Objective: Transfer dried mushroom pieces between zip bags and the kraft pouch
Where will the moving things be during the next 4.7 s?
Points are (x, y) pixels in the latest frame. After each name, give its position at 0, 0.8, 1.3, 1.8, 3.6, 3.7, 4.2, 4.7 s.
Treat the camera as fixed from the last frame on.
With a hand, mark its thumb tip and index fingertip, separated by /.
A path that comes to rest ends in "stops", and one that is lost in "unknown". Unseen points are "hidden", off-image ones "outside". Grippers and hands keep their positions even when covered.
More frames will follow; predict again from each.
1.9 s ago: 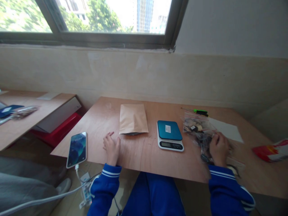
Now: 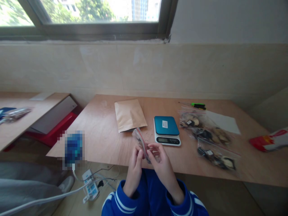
clear zip bag of small mushroom pieces: (142, 145) (147, 157) (141, 158) (143, 150) hidden (134, 148) (135, 145) (138, 145)
handful of dried mushroom pieces: hidden hidden hidden hidden hidden hidden (135, 137) (146, 111)
left hand: (141, 151)/(144, 151) (145, 154)/(147, 161) (143, 154)/(142, 162) (135, 157)/(132, 170) (121, 127)/(125, 121) (121, 123)/(125, 117) (118, 109)/(119, 105) (115, 113)/(125, 104)
right hand: (147, 151)/(148, 147) (148, 149)/(146, 144) (143, 159)/(141, 156) (155, 137)/(156, 141) unknown

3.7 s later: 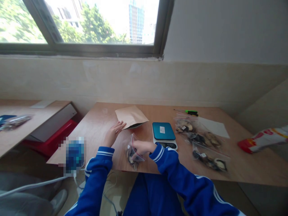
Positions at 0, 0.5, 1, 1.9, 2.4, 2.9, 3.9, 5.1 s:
clear zip bag of small mushroom pieces: (134, 153) (136, 149) (138, 148) (138, 148) (138, 148) (135, 149) (138, 147) (138, 147)
handful of dried mushroom pieces: hidden (135, 142) (145, 117) (137, 109) hidden hidden hidden hidden
handful of dried mushroom pieces: hidden hidden hidden hidden hidden hidden (142, 137) (135, 108)
left hand: (122, 129)/(125, 124) (121, 116)/(121, 112) (118, 119)/(126, 111) (119, 121)/(128, 114) (121, 116)/(122, 109) (121, 116)/(122, 109) (121, 116)/(122, 109) (121, 118)/(126, 112)
right hand: (133, 162)/(130, 155) (137, 146)/(130, 143) (147, 121)/(136, 116) (138, 112)/(130, 111) (153, 137)/(147, 139) (137, 158)/(130, 150) (137, 142)/(136, 142) (134, 109)/(131, 107)

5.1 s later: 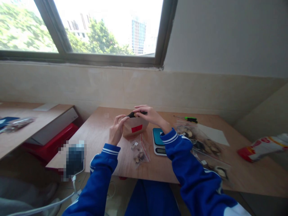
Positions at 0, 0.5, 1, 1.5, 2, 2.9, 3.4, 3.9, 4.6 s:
clear zip bag of small mushroom pieces: (140, 152) (140, 152) (139, 153) (138, 153) (138, 152) (138, 152) (134, 149) (135, 149) (138, 148)
handful of dried mushroom pieces: hidden hidden hidden (140, 152) (148, 143) hidden hidden hidden hidden

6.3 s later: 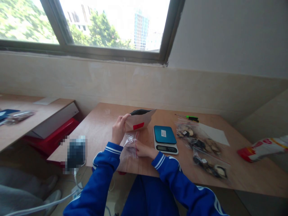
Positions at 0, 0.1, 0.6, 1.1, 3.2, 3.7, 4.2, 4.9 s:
clear zip bag of small mushroom pieces: (130, 147) (129, 148) (129, 149) (131, 148) (131, 150) (112, 143) (112, 138) (113, 140)
clear zip bag with dark and pale mushroom slices: (211, 166) (211, 166) (211, 166) (211, 166) (211, 166) (211, 166) (214, 171) (151, 153)
handful of dried mushroom pieces: hidden hidden (135, 149) (139, 144) hidden hidden hidden hidden
left hand: (125, 121)/(129, 115) (125, 121)/(129, 115) (125, 121)/(129, 115) (125, 120)/(129, 115) (134, 151)/(133, 142) (117, 142)/(114, 135) (122, 137)/(123, 133) (150, 151)/(153, 157)
right hand: (132, 152)/(123, 151) (133, 152)/(123, 150) (134, 148)/(131, 152) (137, 146)/(134, 147) (157, 118)/(155, 110) unknown

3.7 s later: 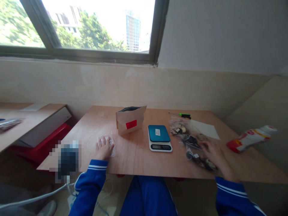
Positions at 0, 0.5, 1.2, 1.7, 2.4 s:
clear zip bag with dark and pale mushroom slices: (202, 160) (204, 165) (143, 152) (134, 154) (142, 143)
left hand: (112, 144)/(109, 138) (116, 139)/(117, 135) (142, 151)/(147, 156) (138, 151)/(140, 160) (126, 150)/(130, 149)

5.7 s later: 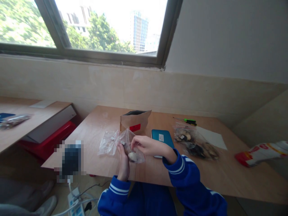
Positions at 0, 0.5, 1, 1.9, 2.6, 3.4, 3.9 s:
clear zip bag with dark and pale mushroom slices: (131, 148) hidden hidden (129, 155) (129, 152) (132, 155) (131, 154)
handful of dried mushroom pieces: hidden hidden (136, 151) (134, 113) hidden hidden hidden
right hand: (136, 146)/(132, 148) (132, 153)/(123, 153) (134, 156)/(131, 155) (137, 112)/(135, 111) (137, 136)/(136, 135) (130, 170)/(123, 166) (131, 171)/(123, 160)

